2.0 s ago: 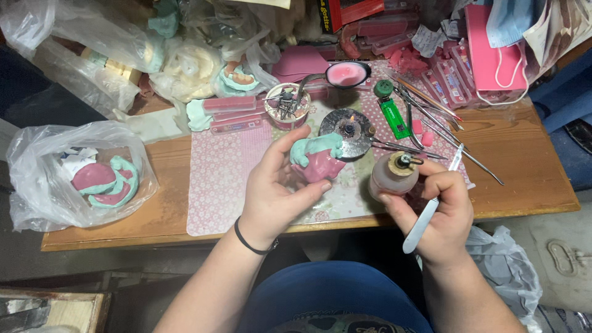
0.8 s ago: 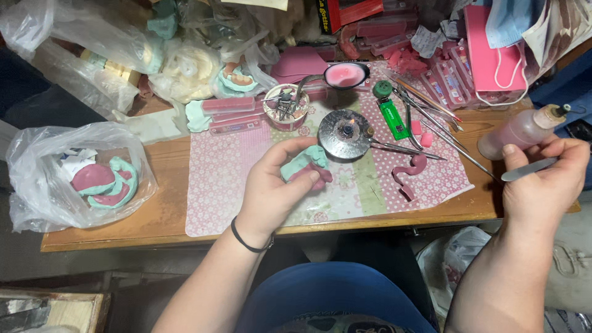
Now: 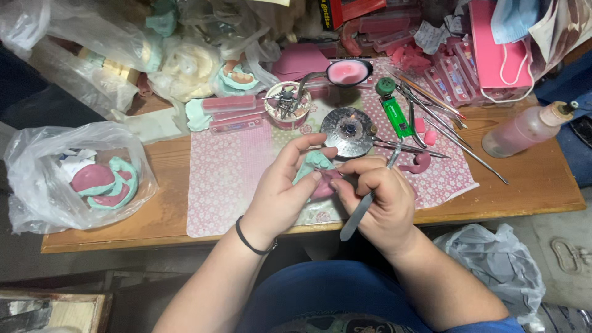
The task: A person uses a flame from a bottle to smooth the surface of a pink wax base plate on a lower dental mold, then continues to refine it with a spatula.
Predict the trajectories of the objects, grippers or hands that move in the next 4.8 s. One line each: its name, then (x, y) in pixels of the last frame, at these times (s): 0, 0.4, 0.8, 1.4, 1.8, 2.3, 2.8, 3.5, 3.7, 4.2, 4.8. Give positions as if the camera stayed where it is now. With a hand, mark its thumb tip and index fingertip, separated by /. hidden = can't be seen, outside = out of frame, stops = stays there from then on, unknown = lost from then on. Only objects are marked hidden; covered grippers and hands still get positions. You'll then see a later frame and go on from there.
mint green dental mold with pink wax base plate: (317, 172) (322, 179) (321, 179) (324, 190) (324, 194) (325, 194) (326, 192) (329, 183) (325, 183) (315, 177) (312, 170)
translucent alcohol torch bottle: (525, 130) (525, 130) (525, 130) (525, 130) (525, 130) (525, 130) (525, 130) (525, 130) (525, 130) (526, 129) (365, 183)
flat metal wax spatula: (369, 196) (374, 205) (377, 203) (371, 194) (370, 195) (372, 193) (372, 194) (378, 197) (393, 200) (539, 151) (400, 203)
left hand: (320, 179)/(325, 140) (321, 183)/(340, 161) (329, 190)/(339, 161) (326, 190)/(327, 165) (326, 189)/(326, 171) (304, 157)/(328, 165) (336, 196)/(331, 157) (323, 189)/(334, 160) (328, 188)/(333, 160) (320, 176)/(323, 150) (275, 147)/(317, 141)
right hand: (334, 180)/(359, 197) (337, 189)/(360, 212) (339, 190)/(364, 208) (340, 179)/(363, 189) (339, 181)/(360, 190) (341, 182)/(363, 189) (341, 180)/(363, 190) (340, 192)/(369, 198) (350, 196)/(382, 200) (500, 138)/(556, 139) (353, 206)/(397, 194)

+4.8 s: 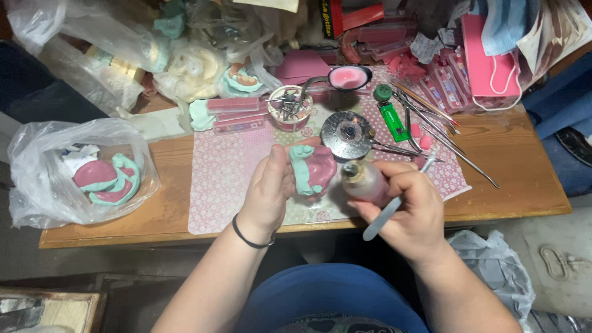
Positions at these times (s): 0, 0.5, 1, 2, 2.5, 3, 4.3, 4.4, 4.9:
mint green dental mold with pink wax base plate: (313, 170) (312, 170) (313, 170) (324, 188) (315, 176) (312, 176) (315, 177) (316, 179) (329, 205)
translucent alcohol torch bottle: (364, 182) (353, 185) (356, 184) (518, 137) stops
flat metal wax spatula: (397, 202) (388, 200) (391, 201) (543, 166) (405, 209) (377, 209) (383, 211) (385, 214) (414, 215)
left hand: (277, 146)/(317, 142) (264, 144)/(318, 139) (264, 147)/(318, 140) (335, 194)/(337, 175) (318, 173)/(314, 149) (321, 170)/(315, 148) (320, 176)/(319, 153) (323, 178)/(322, 154) (336, 206)/(346, 184)
right hand: (352, 206)/(394, 193) (348, 200)/(382, 200) (354, 198)/(384, 201) (512, 132)/(556, 151) (366, 190)/(374, 178) (337, 187)/(351, 192) (345, 186)/(358, 193) (347, 188)/(358, 195) (373, 218)/(387, 218)

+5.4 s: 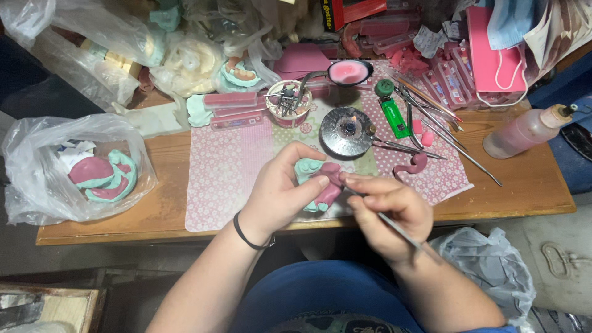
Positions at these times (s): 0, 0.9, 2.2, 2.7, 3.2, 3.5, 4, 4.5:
mint green dental mold with pink wax base plate: (318, 184) (324, 175) (320, 182) (321, 185) (326, 194) (318, 184) stops
flat metal wax spatula: (388, 222) (379, 237) (374, 222) (381, 221) (400, 204) (369, 221) (358, 224) (366, 222)
left hand: (333, 186)/(330, 163) (320, 185)/(324, 159) (322, 180)/(317, 161) (322, 180)/(320, 160) (330, 187)/(330, 167) (327, 184)/(321, 163) (320, 180)/(315, 163) (317, 180)/(312, 162)
right hand: (346, 201)/(366, 206) (343, 209)/(355, 217) (340, 192)/(352, 202) (349, 194)/(355, 205) (362, 200)/(377, 199) (333, 196)/(346, 203) (326, 191)/(338, 203) (332, 193)/(344, 204)

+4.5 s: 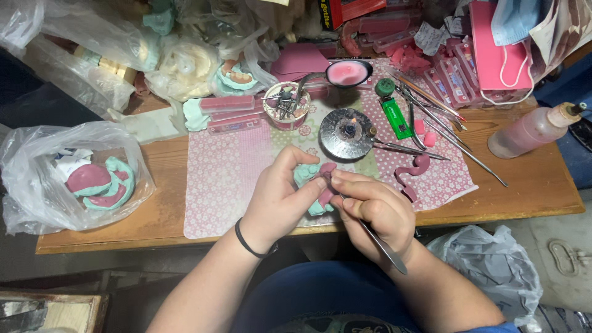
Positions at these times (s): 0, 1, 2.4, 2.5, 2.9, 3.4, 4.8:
mint green dental mold with pink wax base plate: (316, 187) (325, 188) (322, 195) (321, 194) (317, 182) (305, 181) (315, 181)
translucent alcohol torch bottle: (532, 131) (532, 131) (532, 131) (532, 131) (531, 140) (356, 203) (528, 134)
flat metal wax spatula: (367, 228) (392, 208) (519, 199) (553, 190) (534, 170) (384, 228) hidden
left hand: (317, 183)/(311, 165) (328, 187)/(329, 165) (331, 197)/(331, 176) (329, 197)/(329, 176) (318, 181)/(318, 160) (285, 157)/(319, 154) (322, 180)/(323, 157)
right hand: (332, 198)/(344, 209) (356, 173)/(351, 168) (524, 156)/(535, 188) (552, 152)/(587, 177) (506, 144)/(563, 155) (344, 229)/(388, 212) (573, 155)/outside

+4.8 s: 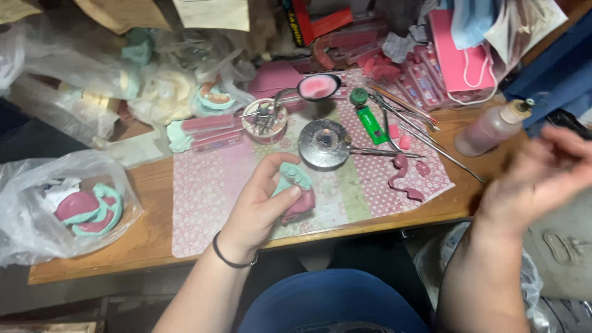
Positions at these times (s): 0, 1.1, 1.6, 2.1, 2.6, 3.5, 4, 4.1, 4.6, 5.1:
mint green dental mold with pink wax base plate: (294, 190) (294, 189) (294, 197) (294, 204) (293, 205) (295, 203) stops
flat metal wax spatula: hidden (365, 229) (372, 225) (372, 225) (369, 224) (382, 227) (382, 224) (384, 226) (380, 224) (376, 226)
left hand: (300, 189)/(300, 166) (305, 192)/(304, 162) (305, 204)/(305, 170) (303, 216)/(308, 178) (297, 218)/(306, 180) (301, 214)/(307, 178) (302, 213)/(307, 177) (306, 215)/(310, 178) (303, 218)/(309, 179) (301, 215)/(307, 177)
right hand: (535, 146)/(560, 141) (319, 213)/(336, 217) (329, 221)/(344, 221) (337, 228)/(353, 224) (337, 226)/(353, 224) (340, 226)/(358, 228) stops

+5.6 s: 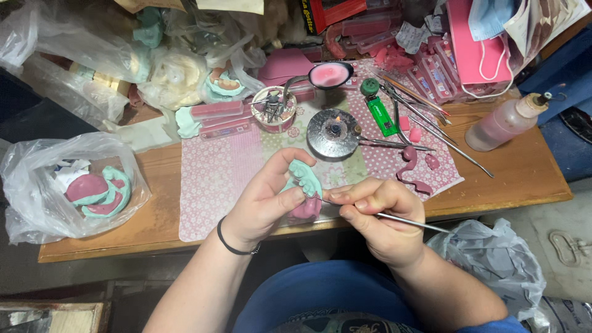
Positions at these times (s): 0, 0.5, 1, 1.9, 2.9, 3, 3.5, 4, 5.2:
mint green dental mold with pink wax base plate: (303, 189) (306, 180) (300, 182) (299, 149) (303, 147) (304, 149) (297, 142) (304, 148) (327, 164)
translucent alcohol torch bottle: (503, 123) (503, 123) (503, 123) (360, 178) (348, 176) (343, 179) (348, 173) (346, 177) (510, 121)
flat metal wax spatula: (385, 216) (385, 199) (467, 223) (390, 200) (383, 198) (378, 200) (381, 198) (380, 201) (470, 192)
left hand: (305, 197)/(312, 162) (308, 185)/(313, 155) (312, 185)/(303, 149) (304, 149)/(300, 130) (307, 148)/(305, 131) (313, 148)/(306, 133) (307, 141)/(295, 126) (310, 147)/(300, 135) (322, 160)/(335, 155)
right hand: (340, 211)/(359, 214) (344, 194)/(361, 194) (471, 192)/(443, 176) (346, 206)/(386, 186) (334, 198)/(380, 193) (331, 198)/(375, 193) (335, 190)/(378, 194) (332, 192)/(376, 194) (454, 179)/(450, 157)

